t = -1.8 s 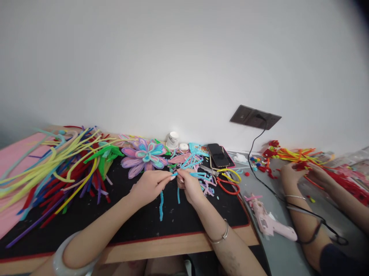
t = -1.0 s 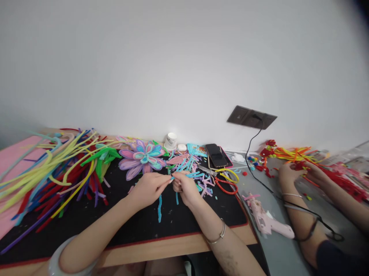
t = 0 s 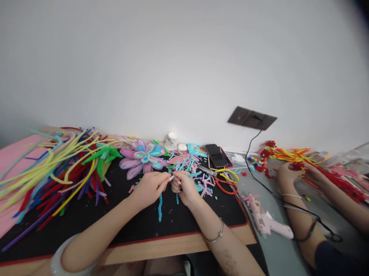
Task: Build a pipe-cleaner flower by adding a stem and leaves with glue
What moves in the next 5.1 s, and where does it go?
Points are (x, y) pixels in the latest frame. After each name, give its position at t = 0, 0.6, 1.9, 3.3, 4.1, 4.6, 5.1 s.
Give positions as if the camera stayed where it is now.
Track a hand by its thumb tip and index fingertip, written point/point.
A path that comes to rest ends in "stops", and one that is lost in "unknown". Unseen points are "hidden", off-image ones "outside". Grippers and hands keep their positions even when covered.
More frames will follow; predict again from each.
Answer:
right hand: (172, 171)/(181, 183) (172, 174)/(172, 189) (173, 172)/(180, 183) (173, 172)/(175, 186) (171, 172)/(179, 183) (172, 174)/(172, 191) (172, 172)/(181, 183)

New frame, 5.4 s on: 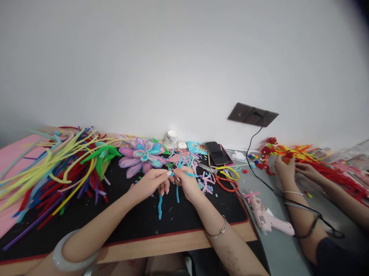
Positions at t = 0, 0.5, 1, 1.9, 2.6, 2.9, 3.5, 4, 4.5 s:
left hand: (173, 173)/(171, 185) (174, 176)/(171, 185) (173, 176)/(168, 188) (173, 174)/(170, 184) (171, 176)/(169, 187) (173, 175)/(169, 185) (172, 176)/(169, 186) (170, 178)/(164, 189) (168, 179)/(163, 188)
right hand: (174, 168)/(180, 181) (173, 169)/(174, 182) (172, 169)/(177, 182) (172, 170)/(176, 182) (171, 173)/(172, 187) (172, 171)/(173, 183) (173, 169)/(174, 182) (171, 173)/(178, 185) (171, 170)/(178, 182)

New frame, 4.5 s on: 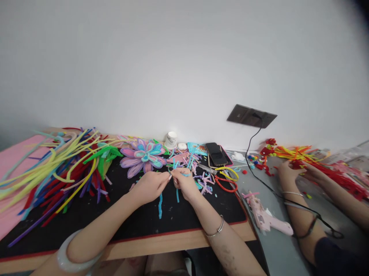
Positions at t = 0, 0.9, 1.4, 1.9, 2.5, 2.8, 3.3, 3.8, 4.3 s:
left hand: (168, 179)/(163, 188) (172, 175)/(168, 186) (171, 177)/(169, 187) (172, 174)/(170, 185) (172, 176)/(170, 186) (170, 176)/(167, 186) (169, 179)/(164, 186) (171, 177)/(167, 187) (168, 178)/(163, 187)
right hand: (171, 170)/(178, 181) (172, 169)/(177, 182) (171, 169)/(174, 182) (172, 170)/(175, 184) (172, 169)/(176, 182) (170, 173)/(171, 185) (171, 170)/(178, 181) (170, 174)/(172, 186) (171, 171)/(180, 181)

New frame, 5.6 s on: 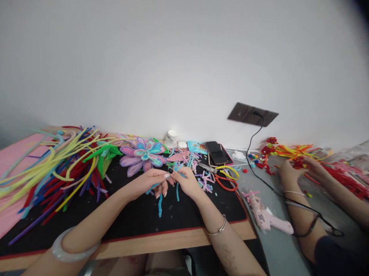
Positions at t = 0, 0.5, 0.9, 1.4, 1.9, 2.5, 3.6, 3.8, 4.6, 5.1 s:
left hand: (170, 175)/(171, 185) (168, 175)/(163, 186) (169, 173)/(167, 184) (170, 173)/(166, 185) (170, 176)/(165, 187) (169, 176)/(164, 187) (168, 176)/(162, 185) (171, 175)/(171, 185) (171, 173)/(170, 183) (169, 176)/(164, 187)

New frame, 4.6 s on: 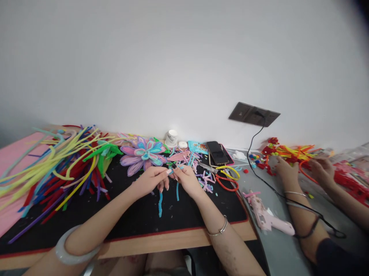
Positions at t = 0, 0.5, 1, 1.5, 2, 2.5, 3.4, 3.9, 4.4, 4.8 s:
blue pipe-cleaner bundle: (171, 172) (171, 173) (165, 180) (163, 177) (171, 174) (167, 177) (168, 174) (159, 182) (168, 174) (171, 176)
left hand: (172, 172)/(171, 182) (170, 176)/(164, 186) (173, 174)/(172, 183) (170, 172)/(166, 180) (169, 176)/(165, 184) (171, 173)/(167, 183) (170, 173)/(166, 183) (171, 171)/(169, 182) (169, 175)/(163, 185) (170, 181)/(166, 188)
right hand: (173, 166)/(178, 180) (171, 168)/(178, 181) (171, 169)/(174, 183) (173, 169)/(173, 180) (172, 170)/(177, 179) (171, 170)/(174, 182) (171, 169)/(173, 181) (171, 169)/(171, 181) (172, 168)/(173, 180) (173, 174)/(174, 186)

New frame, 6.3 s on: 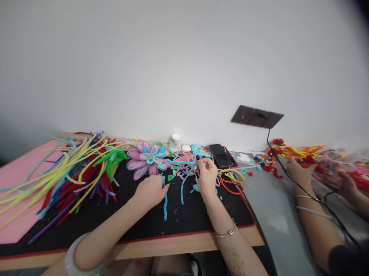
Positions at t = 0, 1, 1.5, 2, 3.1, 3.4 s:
blue pipe-cleaner bundle: (182, 163) (167, 170) (165, 176) (167, 170) (167, 182) (166, 179)
short crinkled blue pipe cleaner: (165, 204) (161, 164) (160, 173) (166, 168) (166, 180) (164, 177)
left hand: (166, 184)/(161, 188) (164, 162)/(162, 165) (167, 165)/(164, 170) (163, 163)/(163, 162) (166, 174)/(165, 180) (166, 171)/(162, 178)
right hand: (199, 159)/(200, 164) (176, 176)/(174, 173) (170, 182)/(167, 186) (175, 173)/(176, 182) (167, 187)/(166, 194) (166, 183)/(172, 192)

